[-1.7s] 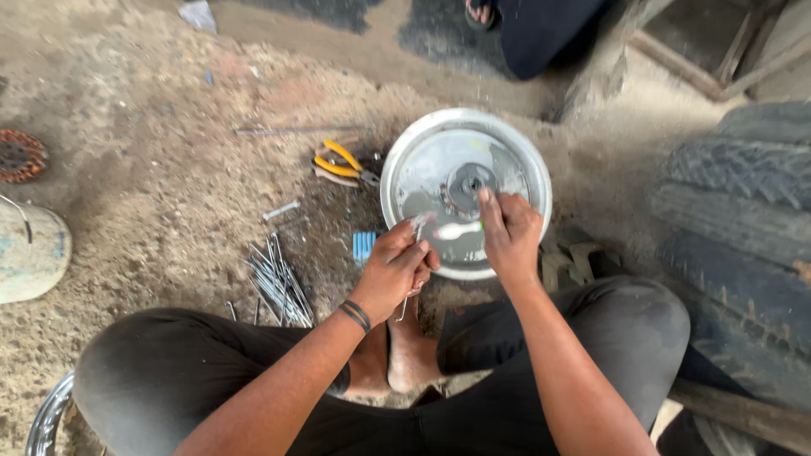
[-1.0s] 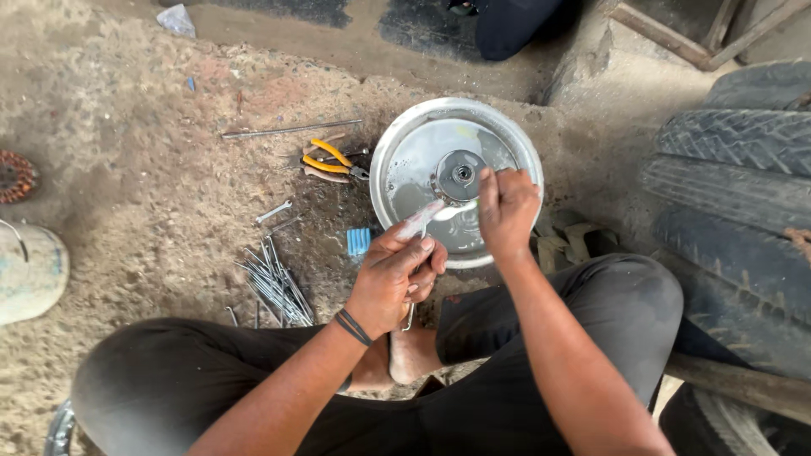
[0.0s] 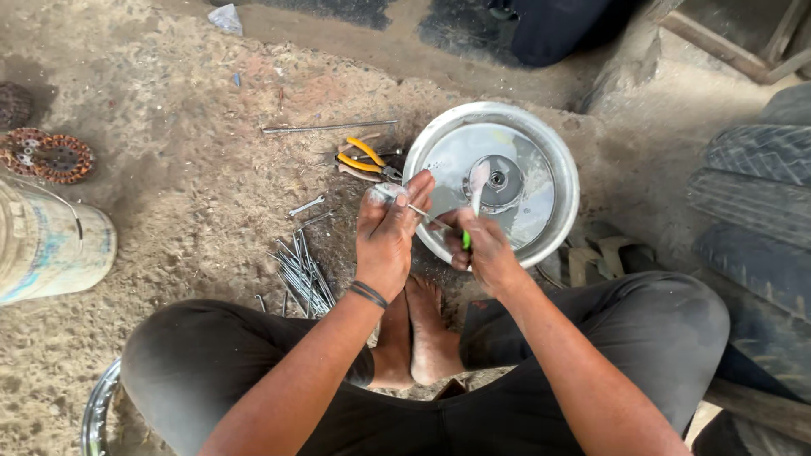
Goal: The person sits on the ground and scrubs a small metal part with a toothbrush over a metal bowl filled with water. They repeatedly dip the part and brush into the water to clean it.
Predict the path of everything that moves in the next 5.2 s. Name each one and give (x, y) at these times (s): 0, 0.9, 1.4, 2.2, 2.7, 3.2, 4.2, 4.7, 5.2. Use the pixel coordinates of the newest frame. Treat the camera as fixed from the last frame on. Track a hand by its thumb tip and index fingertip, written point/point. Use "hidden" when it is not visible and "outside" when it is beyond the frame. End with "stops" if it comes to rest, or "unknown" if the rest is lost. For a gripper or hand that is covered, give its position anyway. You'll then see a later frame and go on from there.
green and white toothbrush: (471, 218) (504, 215) (498, 206) (534, 206) (533, 202) (504, 221) (497, 222) (524, 205) (483, 227)
thin metal wheel spoke: (419, 212) (445, 240) (456, 251) (454, 248) (451, 246) (450, 247) (446, 236) (452, 243) (457, 255)
left hand: (401, 199)/(407, 192) (442, 252)/(466, 221) (447, 259)/(458, 208) (442, 266)/(451, 252) (444, 265)/(449, 244) (447, 263)/(454, 243) (445, 251)/(455, 258) (446, 257)/(450, 259) (454, 266)/(457, 273)
right hand: (466, 212)/(440, 231) (511, 190)/(513, 201) (502, 216)/(493, 212) (543, 179)/(547, 198) (542, 175)/(540, 187) (520, 196)/(514, 211) (514, 193)/(515, 206) (537, 178)/(539, 198) (477, 199)/(474, 209)

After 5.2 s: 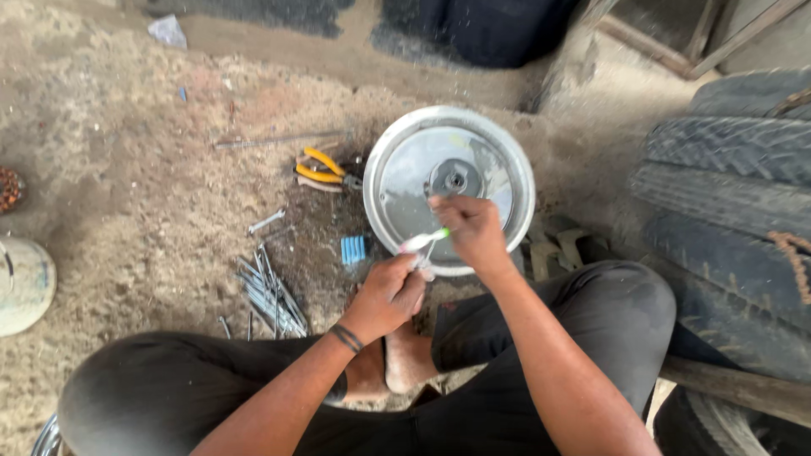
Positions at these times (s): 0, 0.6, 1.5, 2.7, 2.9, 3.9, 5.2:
green and white toothbrush: (447, 232) (500, 218) (491, 223) (497, 221) (475, 229) (468, 233) (475, 222)
thin metal wheel spoke: (423, 262) (410, 272) (415, 298) (415, 297) (412, 297) (409, 294) (407, 272)
left hand: (421, 273)/(425, 279) (420, 274)/(432, 247) (430, 279)/(453, 245) (426, 272)/(449, 239) (427, 272)/(449, 238) (419, 278)/(447, 233) (419, 265)/(429, 265)
right hand: (439, 205)/(438, 214) (500, 180)/(501, 193) (497, 184)/(508, 205) (511, 181)/(521, 209) (488, 189)/(496, 217) (480, 195)/(476, 207) (492, 188)/(489, 201)

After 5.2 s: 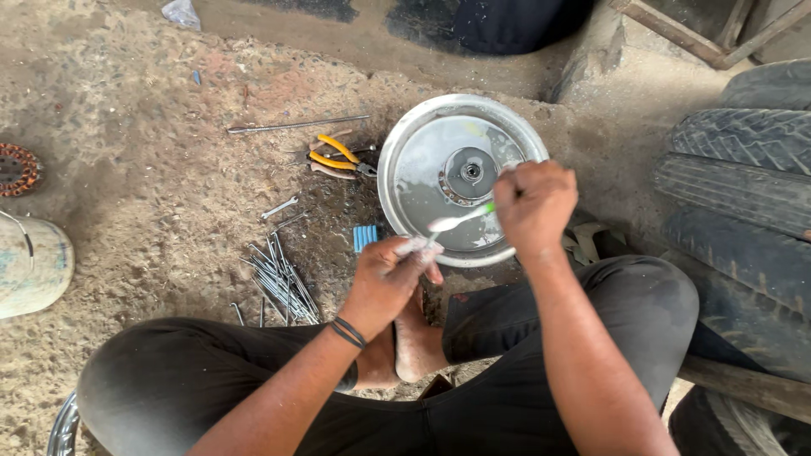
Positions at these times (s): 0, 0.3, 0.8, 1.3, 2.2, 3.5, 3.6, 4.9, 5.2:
green and white toothbrush: (488, 208) (492, 202) (474, 221) (509, 178) (441, 228) (448, 186) (444, 185) (491, 205) (476, 187)
thin metal wheel spoke: (416, 257) (424, 255) (421, 253) (404, 237) (400, 219) (406, 218) (397, 210) (411, 207) (426, 213)
left hand: (429, 250)/(439, 251) (431, 253)/(439, 262) (430, 252)/(433, 256) (415, 232)/(419, 236) (368, 195)/(383, 204) (397, 201)/(402, 212) (400, 206)/(405, 217) (416, 211)/(418, 204) (424, 194)/(425, 196)
right hand: (508, 173)/(504, 186) (511, 168)/(515, 190) (491, 191)/(495, 207) (517, 167)/(513, 191) (448, 234)/(451, 224) (416, 222)/(415, 229) (418, 213)/(418, 225) (471, 207)/(468, 212) (455, 193)/(452, 191)

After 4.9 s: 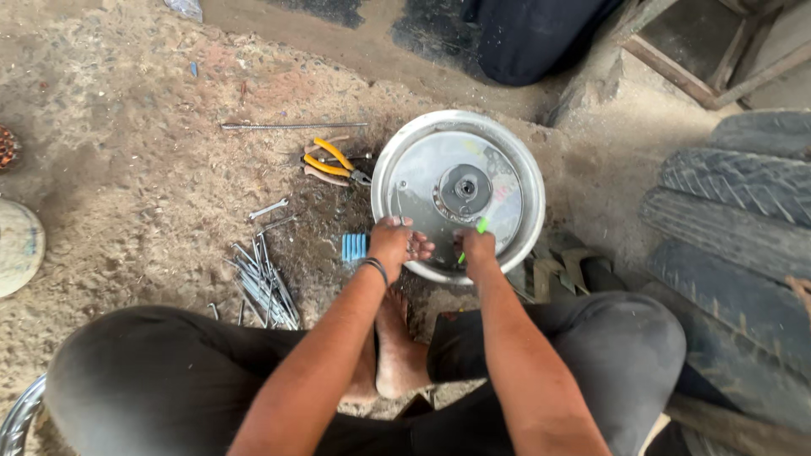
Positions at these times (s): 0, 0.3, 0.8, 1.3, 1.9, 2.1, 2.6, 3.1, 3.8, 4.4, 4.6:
green and white toothbrush: (482, 228) (468, 209) (465, 215) (460, 207) (441, 212) (441, 214) (472, 242) (453, 245) (410, 246) (381, 250) (387, 282)
thin metal wheel spoke: (402, 223) (416, 229) hidden hidden hidden (420, 192) (443, 217) (394, 237) hidden hidden hidden
left hand: (407, 228)/(409, 220) (416, 211)/(417, 213) (415, 212)/(414, 207) (419, 255)/(423, 237) (438, 214)/(439, 213) (437, 216)/(439, 213) (428, 183)/(435, 188) (383, 201)/(388, 173) (278, 258)/(274, 253) (316, 238)/(314, 238) (335, 219)/(335, 217)
right hand: (461, 228)/(458, 232) (447, 213)/(445, 210) (442, 224)/(432, 219) (442, 223)/(437, 218) (433, 218)/(438, 223) (434, 220)/(439, 225) (449, 253)/(446, 267) (432, 257)/(428, 253) (411, 249)/(409, 237) (367, 253)/(383, 248) (365, 270)/(380, 267)

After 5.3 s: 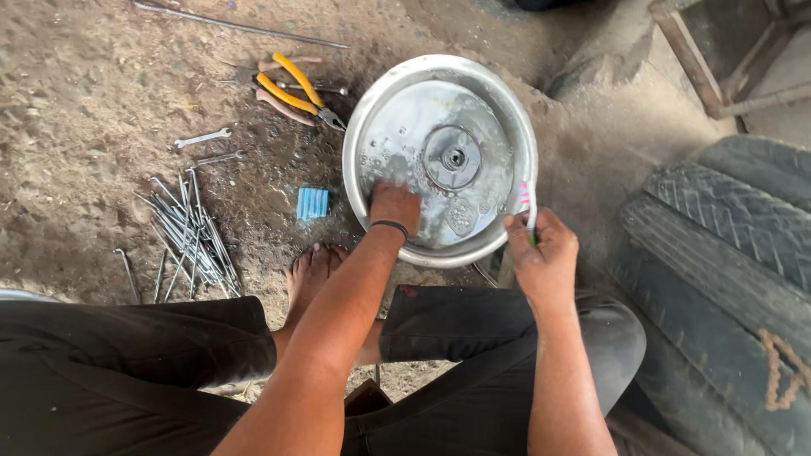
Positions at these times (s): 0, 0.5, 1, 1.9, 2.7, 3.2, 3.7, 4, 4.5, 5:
green and white toothbrush: (531, 225) (526, 233) (527, 242) (494, 285) (508, 263) (495, 281) (500, 277) (503, 274) (481, 275) (484, 269)
thin metal wheel spoke: hidden hidden hidden (399, 272) (404, 244) (394, 265) (447, 235) (406, 266) (399, 281) (400, 288)
left hand: (411, 210)/(412, 203) (411, 212)/(410, 211) (417, 190)/(421, 181) (397, 267)/(411, 257) (387, 263)/(396, 245) (386, 291)/(386, 276) (423, 254)/(425, 224) (388, 275)/(385, 272) (387, 280)/(382, 283) (392, 291)/(385, 292)
right hand: (512, 220)/(517, 229) (503, 223)/(514, 233) (507, 231)/(519, 241) (500, 278)/(480, 260) (492, 260)/(495, 246) (485, 290)/(493, 275) unknown

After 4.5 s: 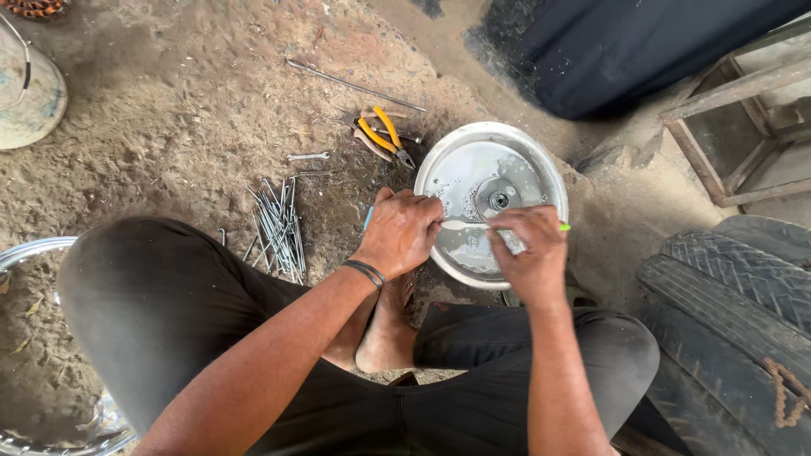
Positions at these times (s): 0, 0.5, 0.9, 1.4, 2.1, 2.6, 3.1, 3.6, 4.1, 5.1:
green and white toothbrush: (504, 227) (506, 227) (538, 229) (531, 229) (511, 230) (531, 227) (546, 233) (527, 233) stops
left hand: (434, 225)/(432, 224) (439, 228)/(436, 224) (439, 230)/(437, 224) (439, 233)/(438, 227) (442, 231)/(438, 229) (442, 238)/(437, 239) (437, 238)/(436, 239) (442, 237)/(436, 238) stops
right hand: (499, 232)/(501, 222) (507, 233)/(509, 225) (511, 234)/(515, 228) (509, 234)/(513, 227) (510, 234)/(514, 229) (515, 234)/(520, 226) (518, 235)/(522, 230) (507, 238)/(511, 232) stops

